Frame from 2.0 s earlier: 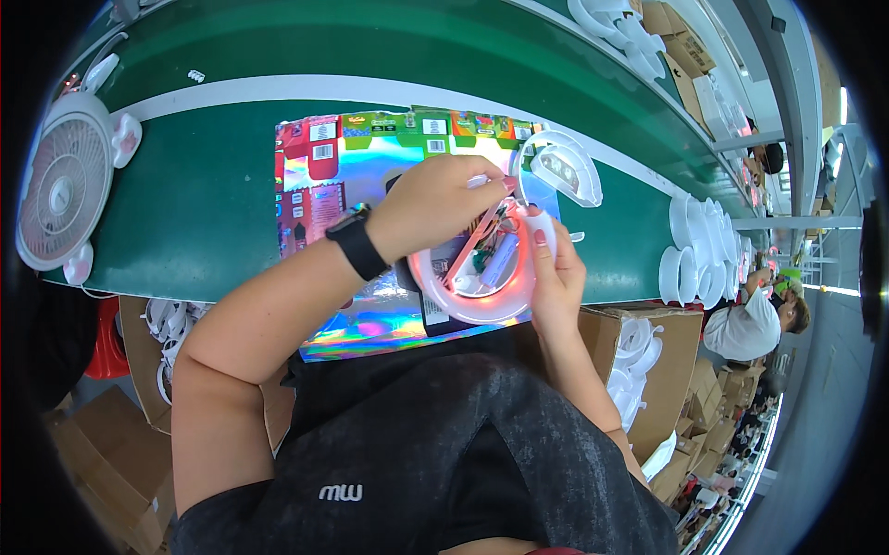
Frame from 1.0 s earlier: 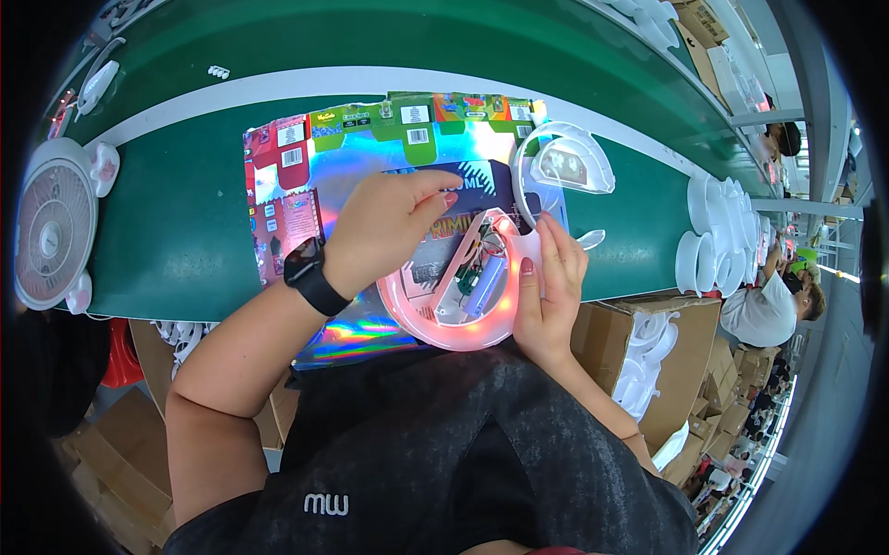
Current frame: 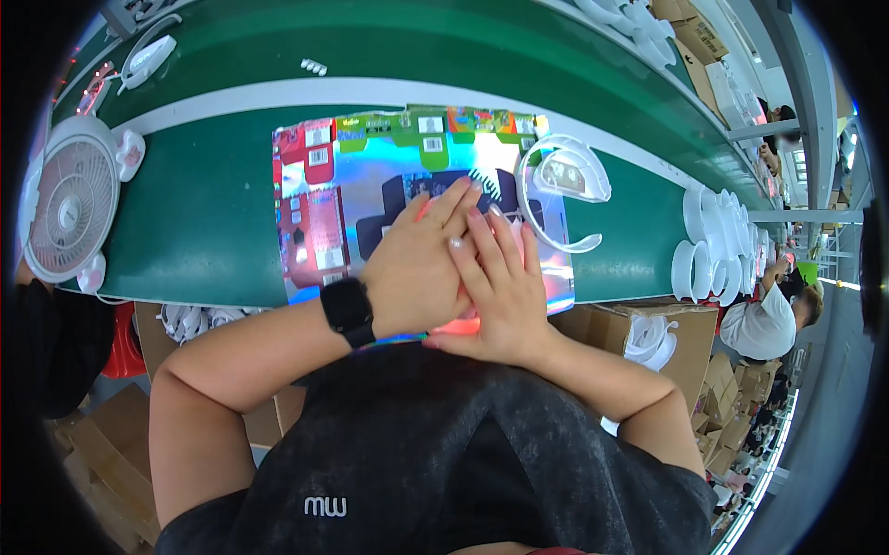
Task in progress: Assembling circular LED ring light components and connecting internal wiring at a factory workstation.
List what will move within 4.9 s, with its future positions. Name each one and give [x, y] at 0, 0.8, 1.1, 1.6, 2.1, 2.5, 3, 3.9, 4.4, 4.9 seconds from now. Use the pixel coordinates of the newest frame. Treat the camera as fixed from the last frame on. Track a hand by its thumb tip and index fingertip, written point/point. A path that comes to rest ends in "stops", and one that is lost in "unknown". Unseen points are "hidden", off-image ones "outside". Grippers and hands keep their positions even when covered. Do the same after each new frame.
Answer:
glowing pink LED ring base: [469, 275] [745, 167] stops
glowing pink LED ring base: hidden hidden hidden hidden [214, 34] [284, 39] [322, 31] [385, 188] [393, 198] [396, 213]
white curved lamp head: hidden [155, 50] [155, 50] [206, 34] outside [288, 1] outside [386, 134] [481, 130] [531, 194]
left hand: [474, 274]/[481, 215] [432, 229]/[435, 183] [312, 86]/[291, 49] [227, 60]/[219, 46] [412, 38]/[404, 18] [293, 24]/[302, 8] [274, 12]/[271, 23] [329, 199]/[325, 144] [345, 233]/[329, 176] [439, 236]/[451, 193]
right hand: [433, 334]/[456, 239] [442, 200]/[456, 141] [451, 185]/[473, 138] [453, 182]/[471, 147] [457, 179]/[474, 148] [457, 180]/[473, 149] [457, 179]/[473, 150] [482, 169]/[491, 126] [515, 191]/[528, 165] [521, 240]/[545, 210]

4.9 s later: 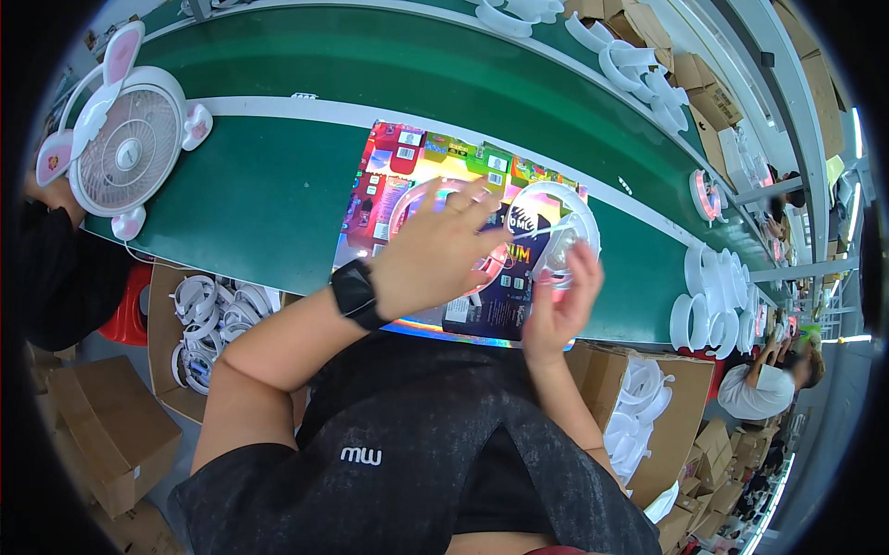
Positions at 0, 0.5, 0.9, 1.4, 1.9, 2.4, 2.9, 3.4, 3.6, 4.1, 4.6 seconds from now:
glowing pink LED ring base: [444, 233] [437, 248] [435, 254] [434, 254] [436, 254] [428, 255] [448, 255] [449, 258] [444, 261] [459, 264] [460, 263]
translucent white C-shaped diffuser: hidden hidden hidden hidden hidden [696, 314] [610, 265] [516, 255] [490, 261] [461, 252] [462, 247]
left hand: [479, 259]/[494, 223] [476, 255]/[462, 251] [475, 260]/[486, 252] [470, 257]/[479, 250] [470, 257]/[480, 249] [470, 254]/[476, 248] [490, 248]/[491, 237] [435, 286]/[441, 193] [430, 314]/[430, 205] [426, 313]/[413, 205] [429, 308]/[416, 208]
right hand: [546, 272]/[569, 248] [486, 275]/[494, 260] [490, 268]/[493, 262] [488, 271]/[490, 260] [491, 279]/[489, 262] [678, 303]/[692, 296] [611, 315]/[613, 309] [565, 315]/[547, 303] [548, 311]/[529, 304] [521, 290]/[502, 285] [522, 288]/[500, 281]

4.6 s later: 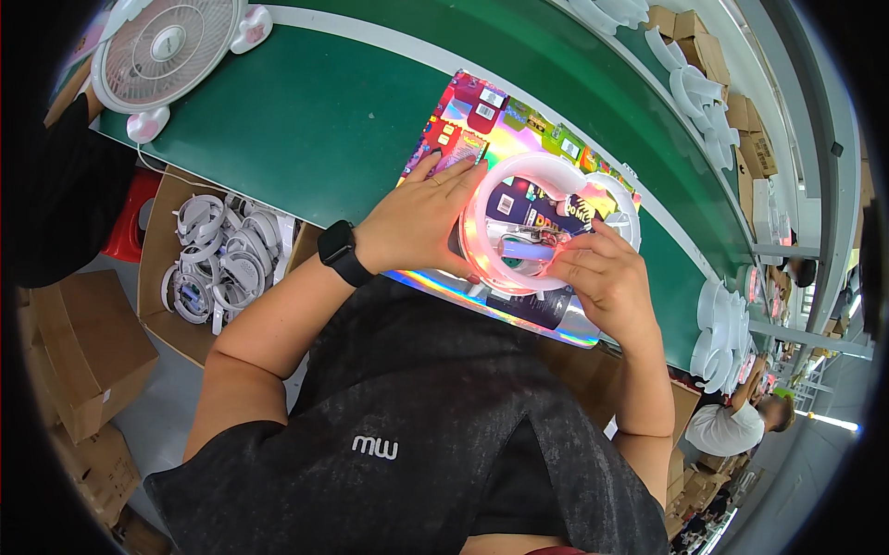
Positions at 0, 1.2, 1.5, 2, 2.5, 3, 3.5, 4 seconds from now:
glowing pink LED ring base: [517, 239] [518, 293] [514, 293] [519, 295] [526, 315] [529, 316] [552, 251] [588, 189]
white curved lamp head: [610, 212] [610, 212] [610, 212] [610, 212] [591, 220] [579, 216] [587, 197] [584, 151]
translucent white C-shaped diffuser: [525, 223] [514, 300] [510, 298] [517, 298] [524, 319] [527, 321] [550, 251] [587, 185]
left hand: [472, 278]/[486, 171] [530, 233]/[532, 227] [524, 234]/[528, 223] [524, 232]/[508, 215] [533, 274]/[533, 250] [531, 283]/[514, 266] [519, 259]/[518, 220] [462, 189]/[467, 179]
right hand: [573, 280]/[556, 268] [574, 282]/[571, 274] [570, 283]/[578, 266] [559, 306]/[571, 301] [580, 303]/[575, 286] [584, 287]/[559, 271] [594, 272]/[582, 257] [635, 210]/[617, 206]

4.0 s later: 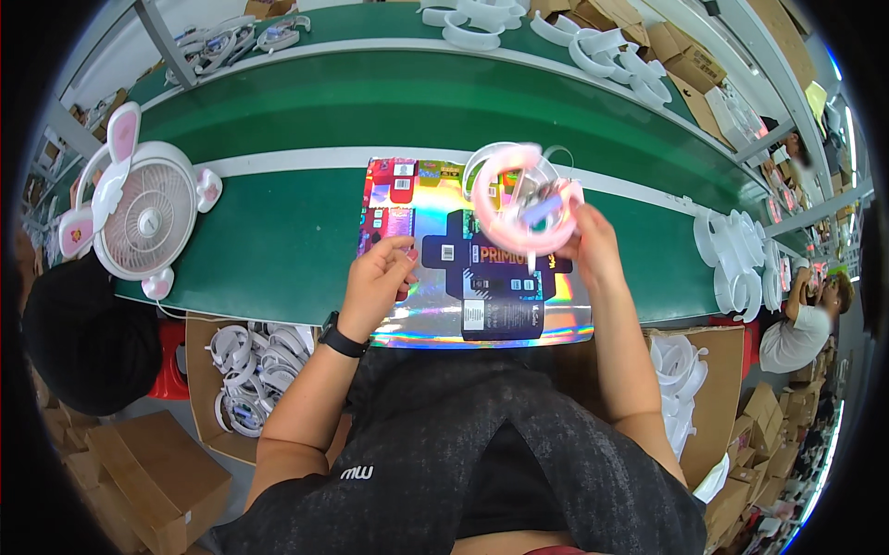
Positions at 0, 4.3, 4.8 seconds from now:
glowing pink LED ring base: [526, 201] [742, 181] [742, 181]
white curved lamp head: [511, 169] [732, 195] [732, 195]
translucent white C-shaped diffuser: [524, 198] [742, 181] [742, 181]
left hand: [411, 254]/[415, 244] [428, 262]/[424, 247] [430, 259]/[426, 249]

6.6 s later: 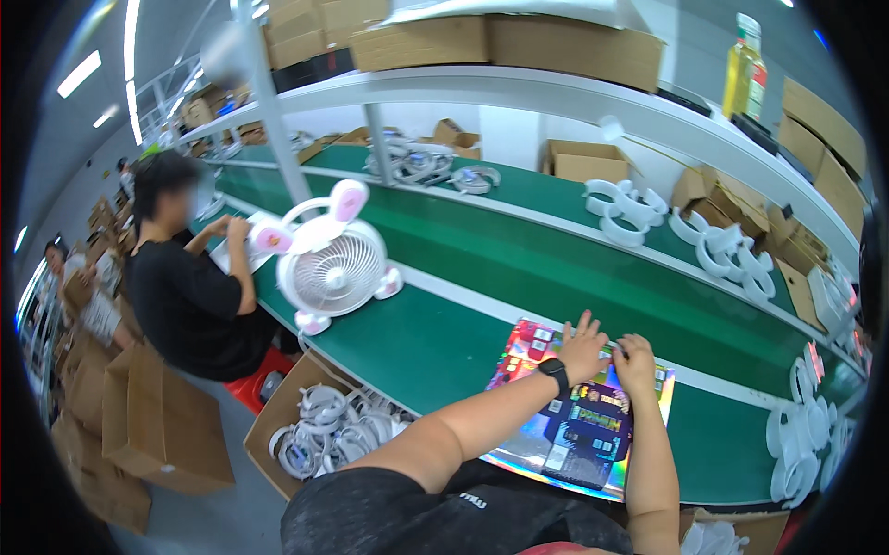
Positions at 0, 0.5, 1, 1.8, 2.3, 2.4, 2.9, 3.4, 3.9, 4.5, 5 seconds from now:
left hand: [605, 363]/[603, 341] [598, 359]/[600, 339] [602, 349]/[593, 332] [604, 350]/[595, 338] [604, 348]/[593, 337] [607, 346]/[596, 336] [614, 345]/[601, 339] stops

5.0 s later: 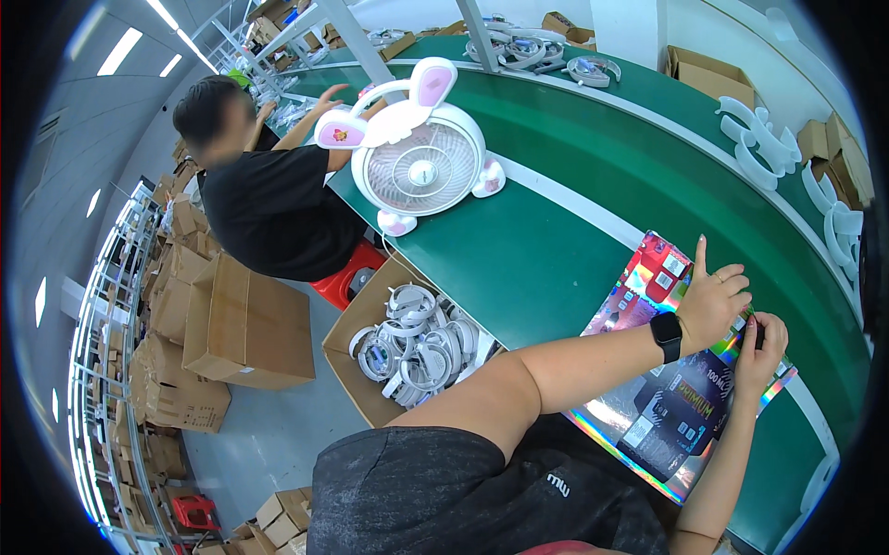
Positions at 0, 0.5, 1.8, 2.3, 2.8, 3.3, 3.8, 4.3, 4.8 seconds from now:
glowing pink LED ring base: [336, 97] [336, 97] [336, 97] [336, 97] [336, 97] [336, 97] [336, 97] [451, 67] [484, 121]
white curved lamp head: [470, 96] [470, 96] [470, 96] [470, 96] [470, 96] [470, 96] [507, 92] [518, 108] [616, 178]
left hand: [742, 307]/[741, 305] [760, 355]/[756, 344] [665, 514]/[669, 506] [636, 492]/[632, 481] [633, 472]/[629, 450] [613, 199]/[602, 171] [523, 114]/[498, 93] [529, 125]/[526, 123] [649, 208]/[651, 201]
right hand: [754, 321]/[758, 321] [739, 322]/[753, 300] [712, 311]/[724, 296] [724, 314]/[736, 303] [730, 317]/[738, 308] [727, 322]/[738, 312] unknown

